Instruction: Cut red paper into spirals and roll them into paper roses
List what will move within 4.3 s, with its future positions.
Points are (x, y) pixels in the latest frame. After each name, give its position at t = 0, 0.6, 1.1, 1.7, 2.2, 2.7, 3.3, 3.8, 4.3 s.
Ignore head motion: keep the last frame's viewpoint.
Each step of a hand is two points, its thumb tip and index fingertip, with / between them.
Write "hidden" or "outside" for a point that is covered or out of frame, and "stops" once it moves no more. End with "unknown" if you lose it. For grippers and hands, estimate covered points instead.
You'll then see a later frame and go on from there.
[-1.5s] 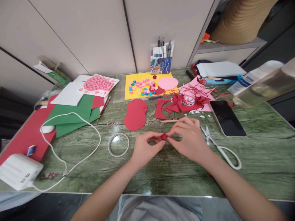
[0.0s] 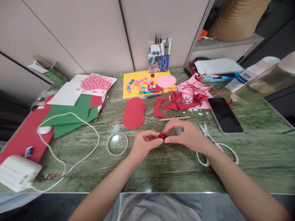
red rolled paper rose: (162, 136) (164, 142) (160, 134) (157, 133) (157, 132) (156, 131) stops
left hand: (163, 141)/(162, 138) (164, 149)/(163, 141) (160, 137)/(161, 135) (155, 131)/(158, 135) (156, 132)/(159, 134) (155, 130)/(158, 132) stops
right hand: (164, 140)/(164, 135) (166, 147)/(166, 142) (162, 136)/(164, 135) (159, 134)/(158, 131) (158, 132)/(158, 132) (157, 130)/(157, 132) (157, 131)/(153, 127) (159, 130)/(153, 127) (155, 132)/(152, 128)

